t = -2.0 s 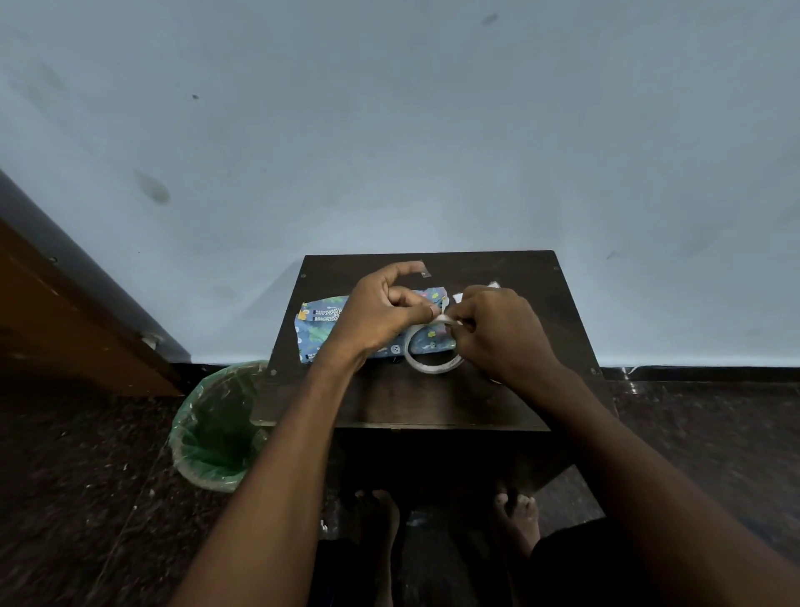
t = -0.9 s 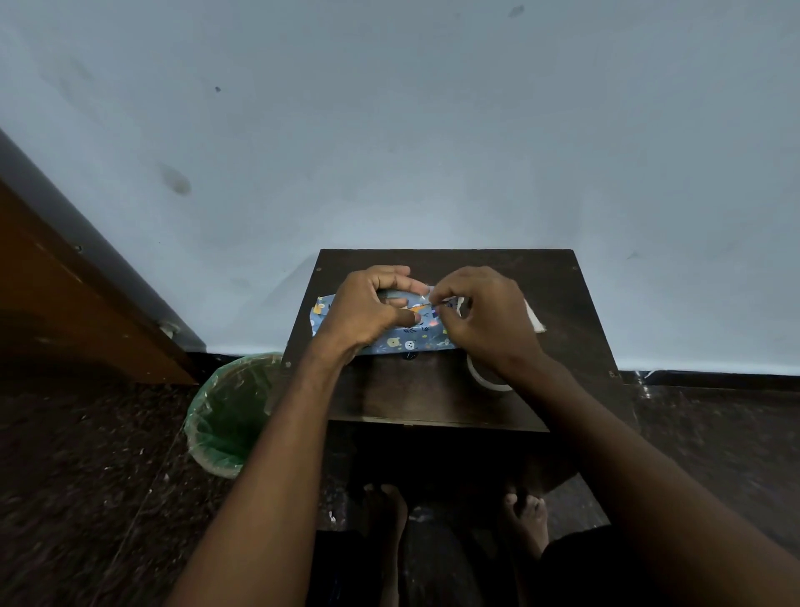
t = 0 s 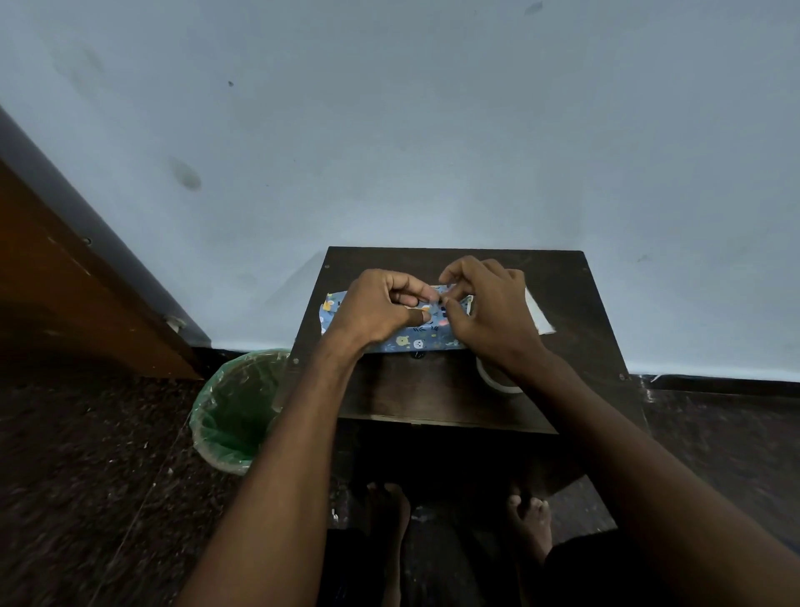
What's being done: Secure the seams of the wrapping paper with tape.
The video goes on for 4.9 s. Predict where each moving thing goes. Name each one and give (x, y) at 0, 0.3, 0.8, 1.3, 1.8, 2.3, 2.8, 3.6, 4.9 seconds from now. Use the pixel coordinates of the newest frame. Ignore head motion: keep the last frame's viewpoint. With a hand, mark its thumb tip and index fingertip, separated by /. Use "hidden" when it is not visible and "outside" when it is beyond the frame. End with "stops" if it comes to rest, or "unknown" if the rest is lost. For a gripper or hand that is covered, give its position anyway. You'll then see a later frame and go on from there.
left hand: (426, 319)/(433, 298) (425, 320)/(432, 295) (425, 322)/(428, 298) (425, 286)/(421, 310) (425, 296)/(425, 295) (417, 300)/(419, 287) stops
right hand: (447, 304)/(446, 284) (434, 313)/(442, 295) (444, 303)/(443, 303) (441, 305)/(440, 309) (440, 309)/(440, 312) (441, 307)/(440, 315) (439, 302)/(438, 305) (446, 293)/(437, 299) (443, 317)/(432, 306)

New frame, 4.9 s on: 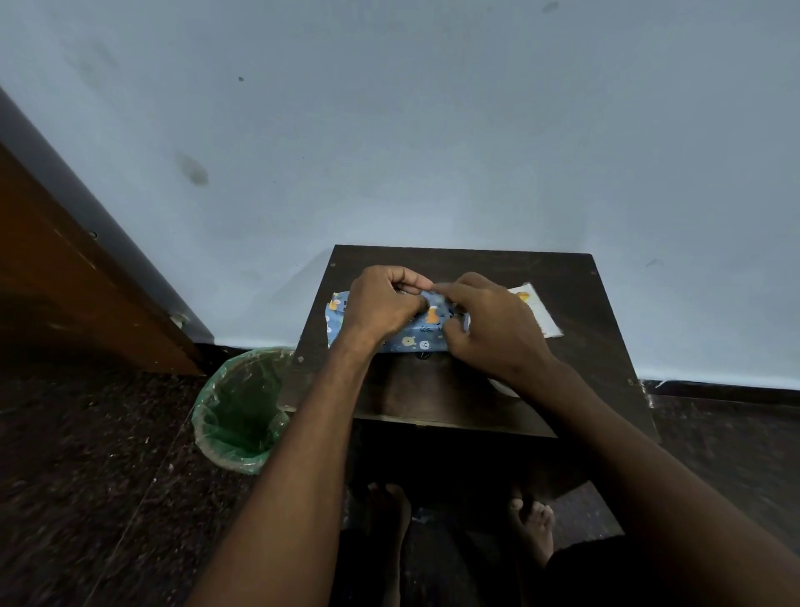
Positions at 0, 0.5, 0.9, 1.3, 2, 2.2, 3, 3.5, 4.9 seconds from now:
gift box in blue patterned wrapping paper: (415, 333) (421, 324) (434, 321) (442, 319) (442, 284) (440, 288) (427, 269) (424, 280) (358, 286)
roll of clear tape: (505, 388) (505, 388) (505, 388) (505, 388) (505, 388) (505, 388) (505, 388) (505, 388) (499, 345)
left hand: (421, 303)/(428, 289) (435, 294)/(428, 285) (435, 293)/(429, 284) (455, 356)/(450, 279) (438, 302)/(448, 249) (462, 313)/(452, 251) (398, 287)/(367, 254) (409, 268)/(379, 272) (438, 290)/(451, 288)
right hand: (451, 318)/(440, 307) (479, 306)/(478, 294) (484, 310)/(487, 296) (490, 299)/(482, 287) (497, 258)/(469, 269) (480, 263)/(460, 277) (484, 313)/(473, 278) (488, 297)/(502, 267) (491, 318)/(485, 316)

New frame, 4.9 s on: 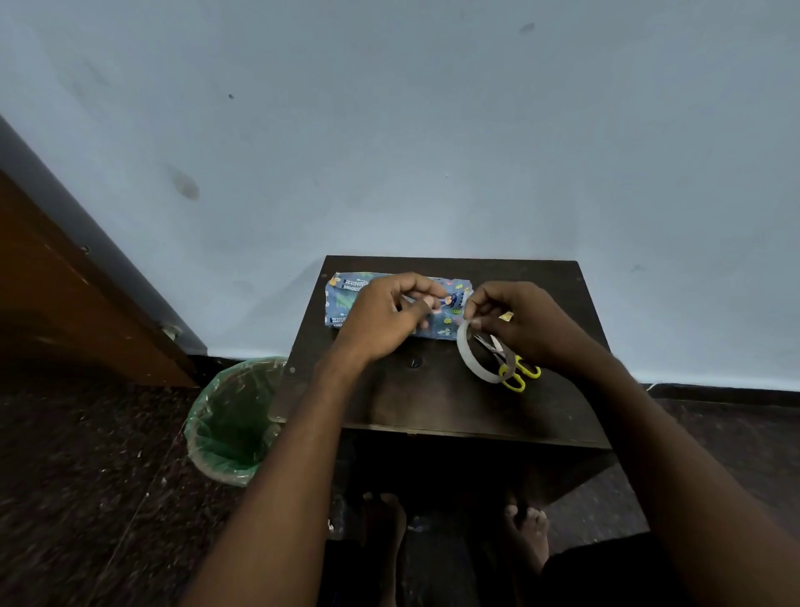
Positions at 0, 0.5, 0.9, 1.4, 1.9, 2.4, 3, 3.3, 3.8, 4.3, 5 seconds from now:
roll of clear tape: (482, 352) (454, 342) (449, 343) (450, 342) (455, 340) (448, 335) (454, 331) (456, 332) (454, 330) (453, 336) (456, 340)
left hand: (425, 299)/(438, 296) (437, 307)/(437, 312) (435, 307)/(436, 309) (432, 296)/(434, 296) (436, 302)/(439, 289) (436, 292)/(436, 287) (434, 293)/(443, 286) (439, 292)/(440, 289) (430, 278)/(435, 282) (440, 297)/(435, 291) (444, 302)/(438, 296)
right hand: (478, 325)/(471, 323) (461, 319)/(457, 308) (456, 322)/(454, 307) (452, 326)/(448, 310) (458, 317)/(439, 306) (450, 314)/(437, 303) (454, 313)/(437, 297) (454, 310)/(436, 296) (455, 312)/(442, 307) (456, 314)/(445, 309) (470, 330)/(448, 324)

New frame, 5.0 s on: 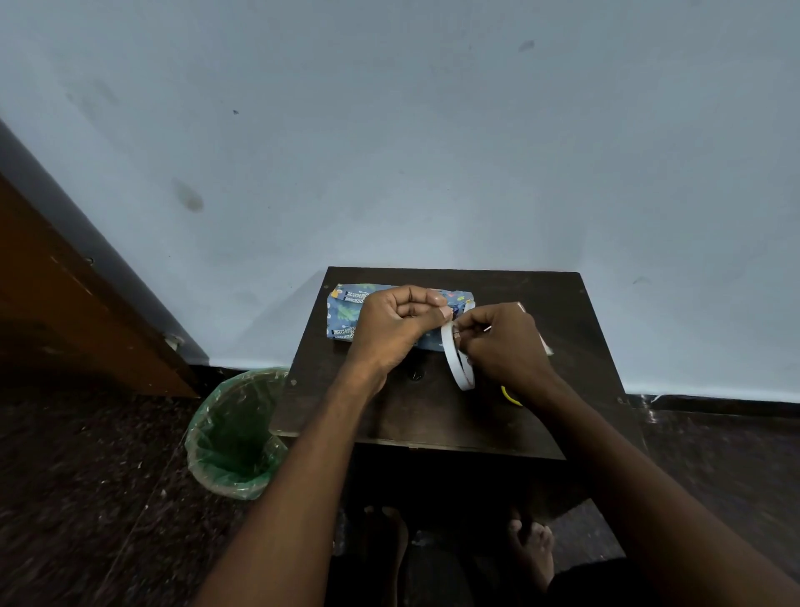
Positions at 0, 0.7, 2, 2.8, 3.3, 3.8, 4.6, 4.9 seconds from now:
roll of clear tape: (459, 354) (460, 358) (459, 367) (452, 361) stops
yellow-handled scissors: (509, 395) (509, 395) (505, 374) (505, 334) (497, 337) (495, 334) (498, 368) (496, 382)
left hand: (447, 316)/(441, 310) (451, 317)/(446, 305) (462, 328)/(458, 308) (452, 320)/(449, 304) (452, 321)/(450, 303) (454, 321)/(451, 301) (454, 326)/(450, 281) (453, 324)/(451, 281)
right hand: (473, 343)/(451, 337) (470, 346)/(457, 344) (515, 383)/(526, 357) (512, 346)/(489, 321) (497, 348)/(476, 321) (492, 340)/(475, 318) (509, 362)/(509, 350) (500, 381)/(501, 359)

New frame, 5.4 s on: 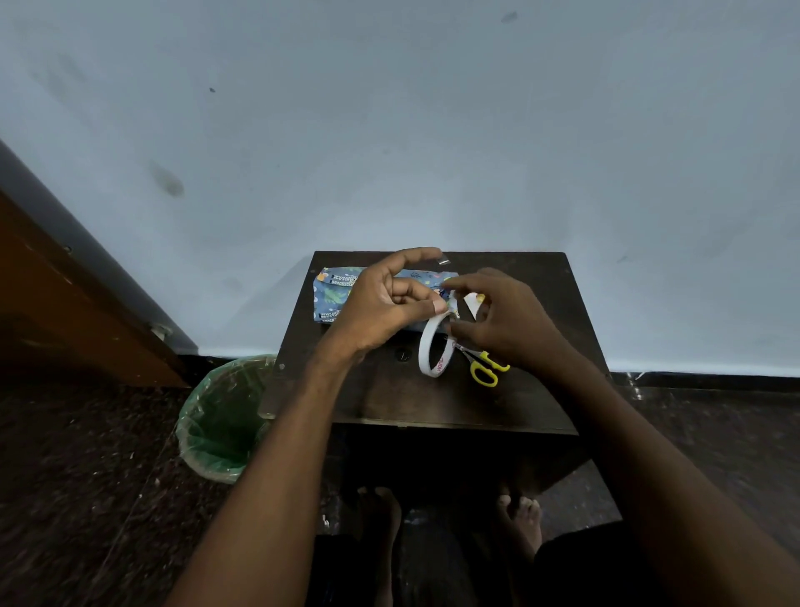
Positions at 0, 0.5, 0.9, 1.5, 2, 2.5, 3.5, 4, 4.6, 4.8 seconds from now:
gift box in blue patterned wrapping paper: (340, 294) (340, 294) (340, 294) (340, 294) (396, 290) (370, 294) (366, 301) stops
roll of clear tape: (438, 344) (442, 336) (439, 338) (441, 339) (439, 358) (436, 365) stops
left hand: (441, 306)/(437, 257) (427, 285)/(395, 236) (427, 289)/(399, 238) (435, 302)/(413, 248) (414, 307)/(401, 258) (380, 304)/(350, 245) (368, 307)/(360, 285) (370, 308)/(359, 285) (367, 303)/(340, 257) (367, 306)/(343, 263)
right hand: (448, 328)/(444, 297) (453, 310)/(447, 315) (454, 310)/(445, 313) (453, 313)/(439, 311) (448, 333)/(440, 338) (396, 314)/(393, 279) (380, 309)/(374, 283) (385, 315)/(369, 288) stops

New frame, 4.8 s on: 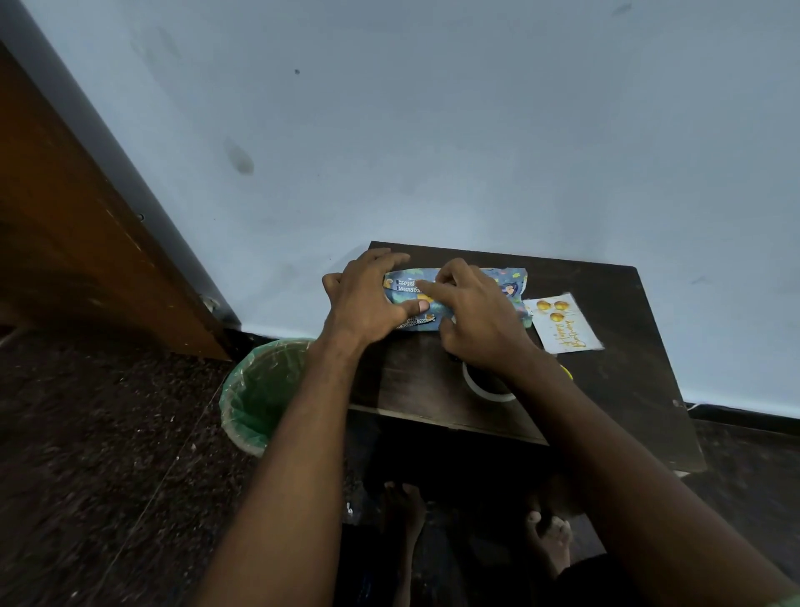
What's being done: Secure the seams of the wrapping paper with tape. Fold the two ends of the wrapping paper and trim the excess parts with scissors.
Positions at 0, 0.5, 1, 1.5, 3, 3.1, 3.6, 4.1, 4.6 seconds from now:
gift box in blue patterned wrapping paper: (431, 302) (437, 300) (477, 298) (498, 292) (484, 260) (483, 262) (496, 265) (494, 264) (485, 265)
left hand: (425, 302)/(405, 257) (428, 302)/(408, 250) (480, 323)/(471, 257) (497, 338)/(481, 252) (460, 240)/(443, 202) (466, 242)/(445, 208) (452, 251)/(457, 222) (453, 252)/(457, 229) (467, 256)/(457, 245)
right hand: (446, 318)/(425, 285) (459, 313)/(447, 278) (494, 315)/(550, 262) (522, 270)/(527, 245) (488, 262)/(487, 252) (488, 262)/(484, 250) (487, 248)/(482, 254) (507, 260)/(491, 278) (499, 258)/(489, 250)

